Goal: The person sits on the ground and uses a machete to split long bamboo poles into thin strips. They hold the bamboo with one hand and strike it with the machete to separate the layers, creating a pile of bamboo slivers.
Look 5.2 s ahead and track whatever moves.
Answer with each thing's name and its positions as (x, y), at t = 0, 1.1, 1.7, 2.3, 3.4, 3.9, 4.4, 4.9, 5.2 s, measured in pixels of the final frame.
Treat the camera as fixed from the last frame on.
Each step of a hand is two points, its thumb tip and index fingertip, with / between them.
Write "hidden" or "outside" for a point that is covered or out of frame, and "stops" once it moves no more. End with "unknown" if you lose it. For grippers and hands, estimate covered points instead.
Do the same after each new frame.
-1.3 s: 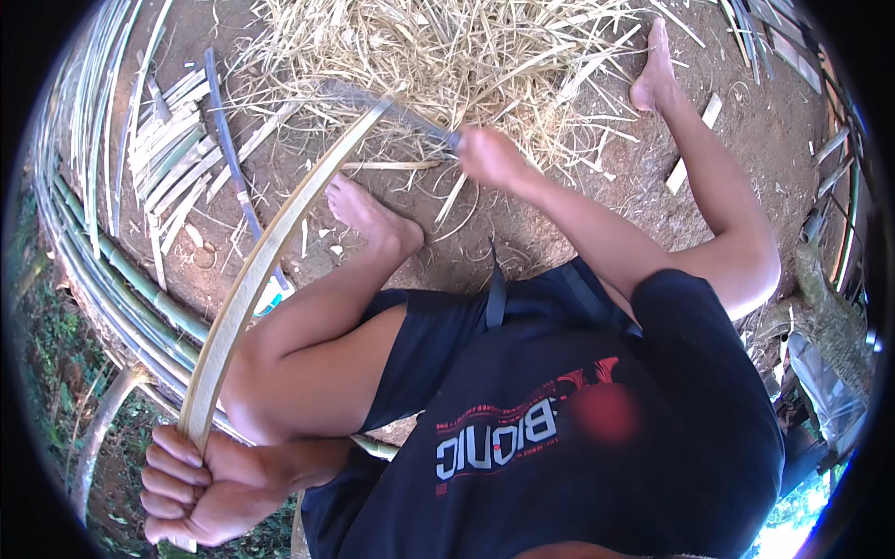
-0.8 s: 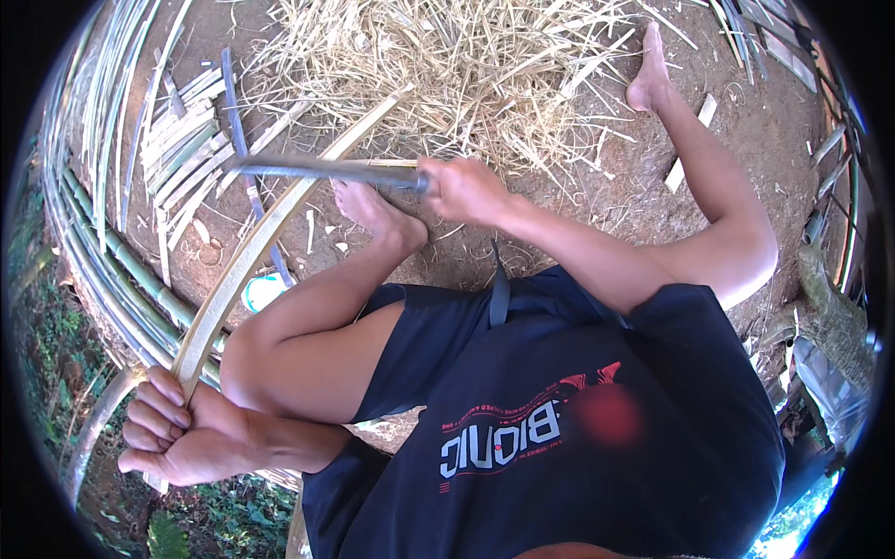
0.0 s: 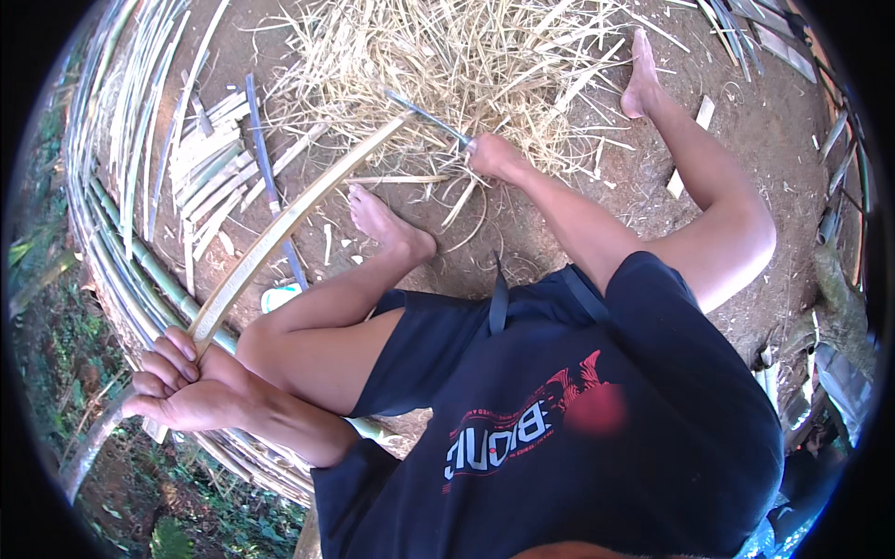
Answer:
pale shaved bamboo strip: (275, 232) (244, 303) (261, 297) (269, 260) (185, 430) (187, 1) hidden hidden hidden
machete with wooden handle: (447, 130) (321, 212) (318, 255) (395, 150) (434, 132) (484, 154) stops
left hand: (123, 409)/(172, 395) (154, 441)/(174, 429) (163, 472)/(192, 452) (146, 450)/(172, 432) (106, 512)/(128, 510) unknown
right hand: (472, 161)/(473, 163) (379, 279)/(386, 255) (405, 276)/(394, 258) (440, 183)/(442, 185) (422, 185)/(432, 129) (523, 124)/(528, 119) (715, 17)/(716, 10) (528, 83)/(527, 59) (498, 64)/(490, 38)

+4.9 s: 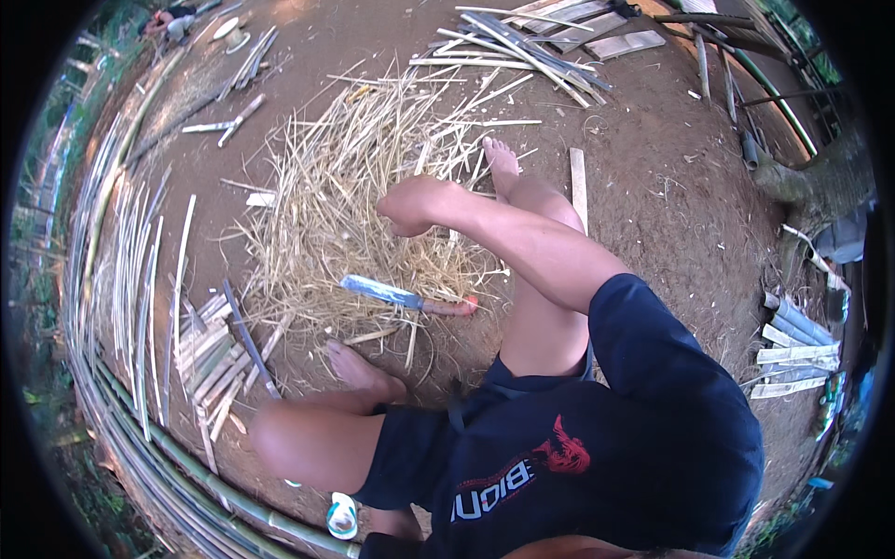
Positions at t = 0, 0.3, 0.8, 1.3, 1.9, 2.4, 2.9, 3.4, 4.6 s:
dark flat bamboo strip: (249, 340) (249, 340) (249, 340) (259, 366) (187, 384) (150, 332) (203, 275) (213, 252) (228, 232)
left hand: (333, 395)/(347, 390) (360, 401)/(375, 396) (332, 420)/(332, 423) (324, 439)/(318, 445) (150, 445)/(155, 448) unknown
right hand: (388, 239)/(388, 221) (359, 238)/(355, 220) (367, 249)/(363, 233) (361, 251)/(361, 235) (339, 253)/(337, 235) (349, 239)/(348, 221) (349, 239)/(348, 223) (368, 245)/(366, 231) (442, 316)/(448, 301)

